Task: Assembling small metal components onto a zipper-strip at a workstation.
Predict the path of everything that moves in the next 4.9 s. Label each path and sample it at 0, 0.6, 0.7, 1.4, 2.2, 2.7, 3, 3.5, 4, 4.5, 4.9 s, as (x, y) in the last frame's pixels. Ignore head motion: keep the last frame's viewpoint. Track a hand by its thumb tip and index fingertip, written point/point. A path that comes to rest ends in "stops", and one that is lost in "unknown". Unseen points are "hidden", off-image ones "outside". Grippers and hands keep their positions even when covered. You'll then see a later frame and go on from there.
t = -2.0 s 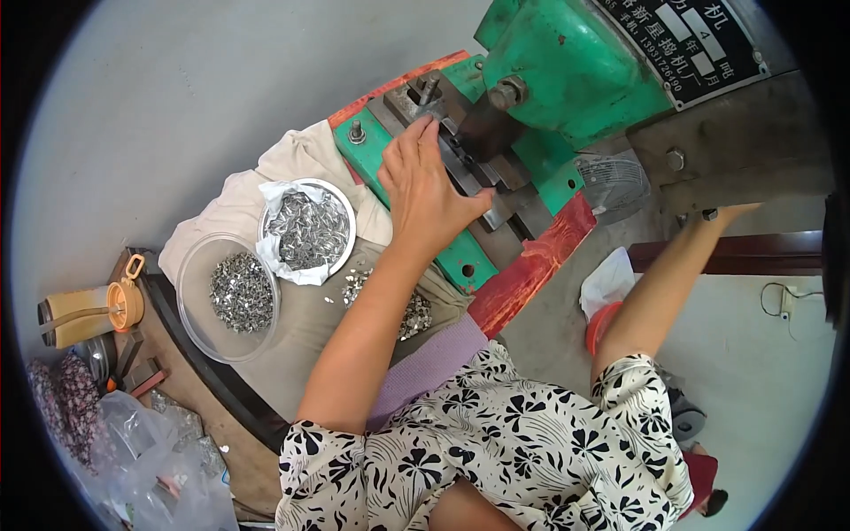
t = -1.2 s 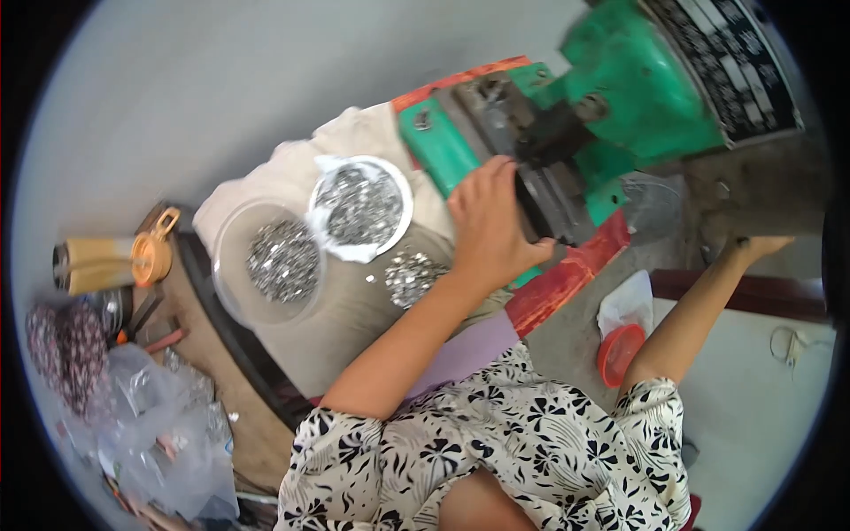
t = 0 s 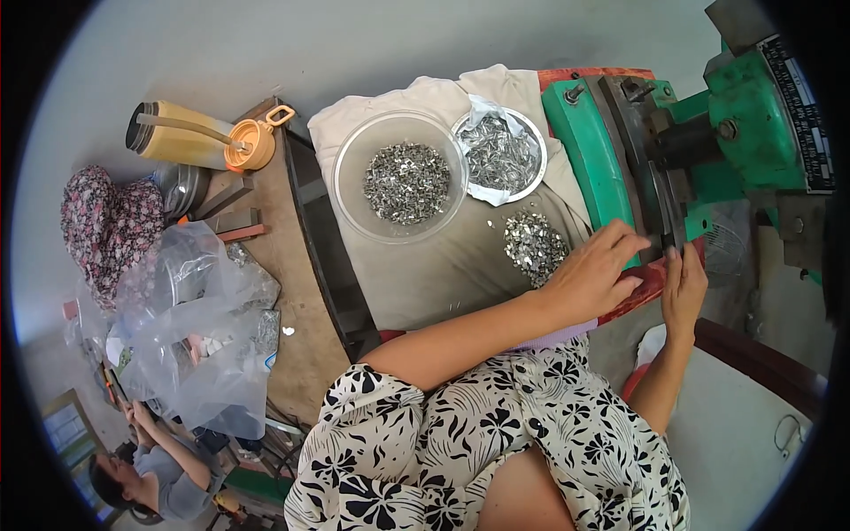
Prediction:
dark slotted metal jig bar: (660, 223) (558, 248) (515, 204) (434, 156) (507, 336) stops
flat gray metal bar: hidden hidden hidden (582, 319) (603, 288) hidden hidden hidden hidden hidden hidden
beige work cloth: (445, 268) (445, 268) (445, 268) (445, 268) (445, 268) (462, 266) (463, 264) (467, 267) (471, 262) (528, 287) (480, 243)
left hand: (629, 287)/(641, 238) (546, 243)/(558, 222) (493, 215)/(509, 177) (421, 179)/(429, 150) (488, 357)/(491, 333) (456, 316)/(448, 307) (452, 314)/(446, 311) (438, 322)/(434, 318) (457, 309)/(451, 302) (523, 233)/(524, 222) (488, 312)/(486, 289)
right hand: (674, 252)/(674, 257) (589, 267)/(590, 242) (552, 220)/(545, 195) (609, 301)/(602, 305) (529, 326)/(531, 315) (517, 319)/(523, 310) (524, 292)/(530, 286) (565, 308)/(563, 297) (566, 309)/(567, 293) (575, 303)/(568, 286) (569, 272)/(559, 253)

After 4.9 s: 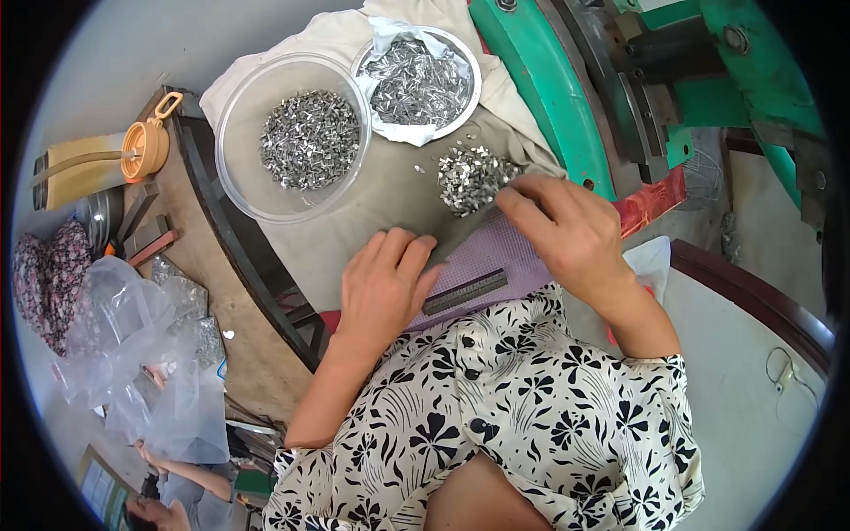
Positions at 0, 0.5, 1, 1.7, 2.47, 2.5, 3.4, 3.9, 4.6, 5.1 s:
flat gray metal bar: hidden hidden (564, 238) (550, 225) hidden hidden (557, 230) stops
beige work cloth: (401, 199) (394, 215) (391, 208) (383, 200) stops
left hand: (436, 272)/(429, 246) (426, 286)/(434, 264) (428, 282)/(442, 251) (426, 229)/(422, 223) (420, 254)/(417, 245) (420, 258)/(416, 250) (434, 316)/(433, 295) (416, 236)/(414, 219) (420, 228)/(415, 221) (398, 254)/(394, 244)
right hand: (526, 217)/(510, 196) (538, 263)/(528, 244) (574, 254)/(577, 231) (536, 249)/(537, 231) (466, 224)/(464, 211) (467, 223)/(467, 212) (465, 240)/(453, 228) (454, 235)/(453, 224) (478, 231)/(472, 217) (461, 227)/(457, 216)

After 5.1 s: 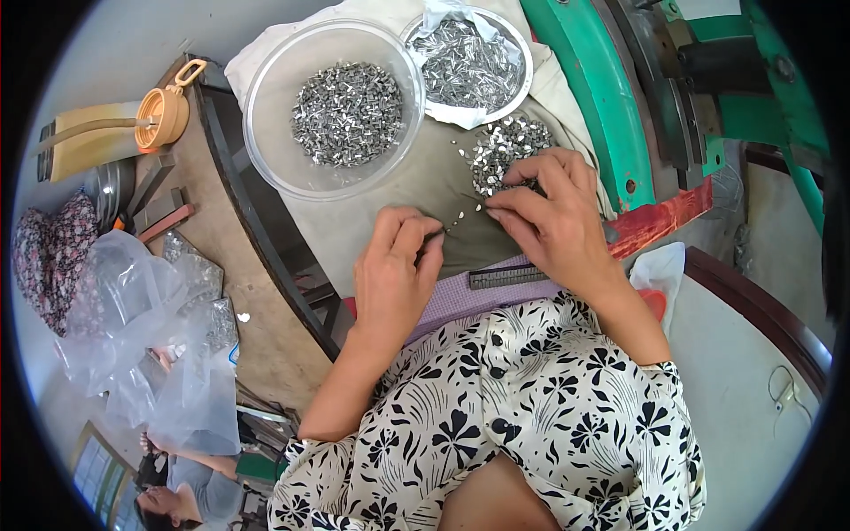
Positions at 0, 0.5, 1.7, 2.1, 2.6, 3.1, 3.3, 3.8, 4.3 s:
left hand: (432, 241)/(429, 230) (436, 237)/(433, 227) (450, 233)/(446, 223) (457, 255)/(460, 246) (477, 280)/(478, 270) (493, 287)/(495, 274) (488, 289)/(490, 277) (486, 288)/(494, 278) (493, 291)/(499, 276)
right hand: (500, 217)/(499, 205) (471, 224)/(473, 214) (498, 235)/(502, 227) (523, 285)/(522, 272) (490, 204)/(490, 196) (481, 199)/(484, 192) (523, 248)/(526, 242) (525, 243)/(530, 234) (522, 280)/(527, 271)

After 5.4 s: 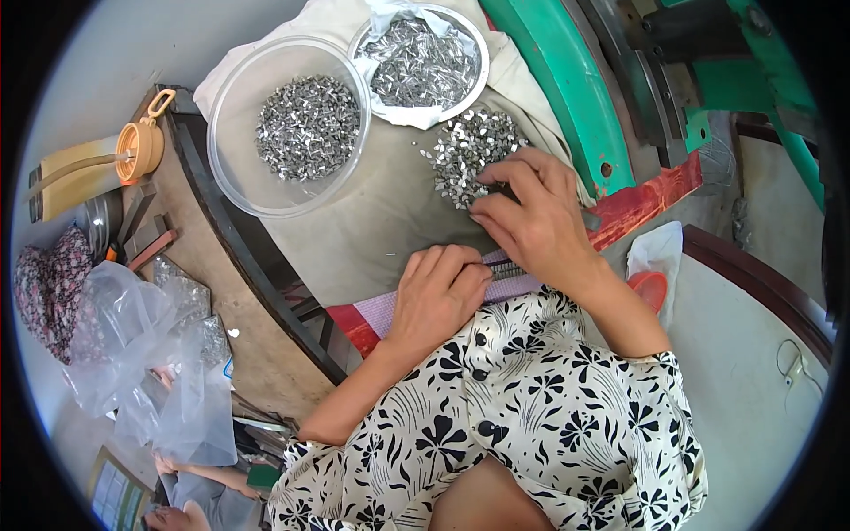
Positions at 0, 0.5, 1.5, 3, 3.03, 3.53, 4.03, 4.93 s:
dark slotted metal jig bar: (497, 271) (491, 271) (480, 270) (477, 269) (477, 269) (477, 269) (476, 270) (500, 263)
left hand: (483, 286)/(481, 275) (479, 291)/(477, 273) (458, 286)/(455, 270) (444, 227)/(442, 219) (444, 231)/(441, 222) (437, 230)/(439, 217) (449, 222)/(444, 213) (480, 277)/(481, 269)
right hand: (487, 219)/(488, 207) (514, 273)/(516, 264) (503, 244)/(500, 230) (525, 216)/(518, 203) (523, 218)/(515, 205) (500, 226)/(504, 217) (511, 279)/(508, 268) (479, 217)/(481, 205)

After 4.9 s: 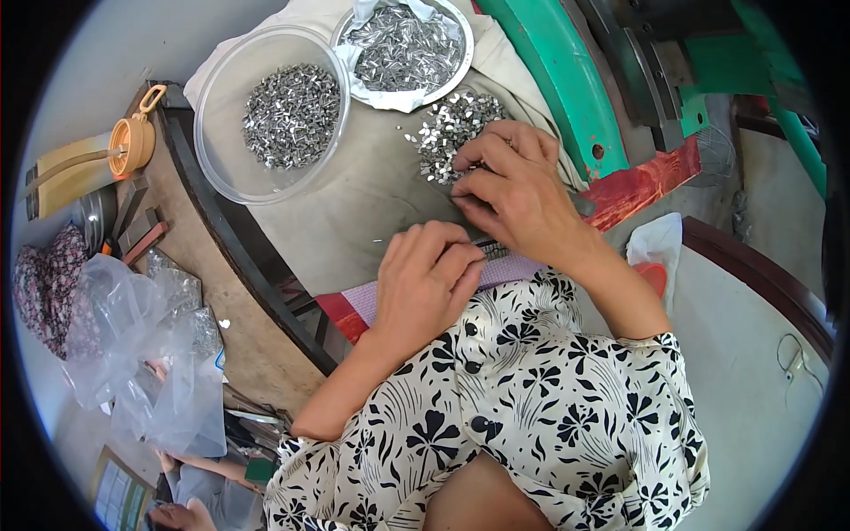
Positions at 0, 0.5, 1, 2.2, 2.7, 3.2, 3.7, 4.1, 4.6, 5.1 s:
dark slotted metal jig bar: (489, 250) (494, 248) (458, 260) (454, 253) (459, 259) (456, 244) (455, 254) stops
left hand: (469, 265)/(470, 256) (479, 265)/(481, 253) (358, 260)/(351, 250) (413, 192)/(409, 179) (418, 291)/(410, 267) (407, 275)/(401, 255) (414, 285)/(405, 262) (423, 291)/(423, 264) (427, 290)/(442, 264) (417, 285)/(411, 262)
right hand: (467, 204)/(469, 191) (514, 259)/(512, 250) (504, 266)/(496, 255) (524, 224)/(522, 210) (512, 271)/(509, 241) (513, 246)/(511, 221) (514, 257)/(506, 231) (510, 264)/(497, 241) (508, 249)/(491, 237) (437, 64)/(435, 45)

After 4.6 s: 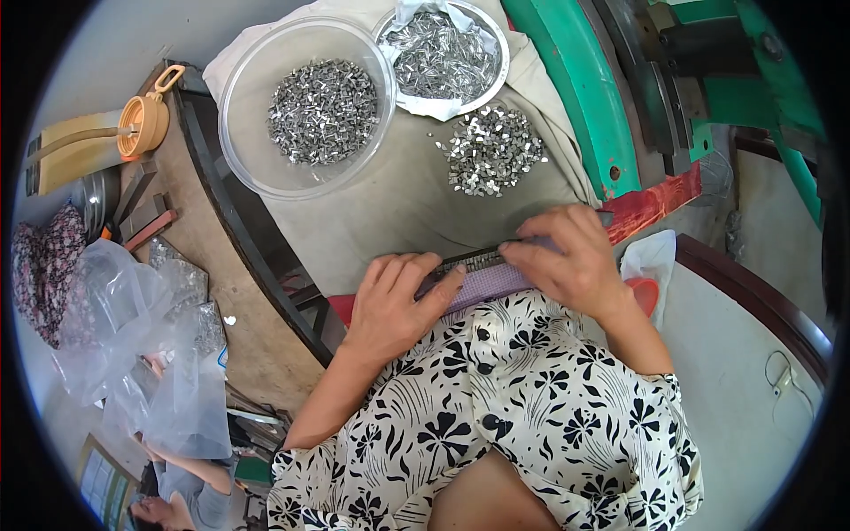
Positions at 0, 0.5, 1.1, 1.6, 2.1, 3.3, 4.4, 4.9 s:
pinch of thin metal pins: hidden hidden hidden hidden hidden hidden (400, 85) (439, 52)
left hand: (442, 296)/(459, 271) (431, 290)/(428, 268) unknown
right hand: (523, 260)/(510, 248) (474, 76)/(473, 57) (436, 75)/(435, 58) (408, 78)/(399, 67) (417, 77)/(414, 70) (411, 75)/(415, 63) (426, 87)/(424, 80) (436, 62)/(432, 58)

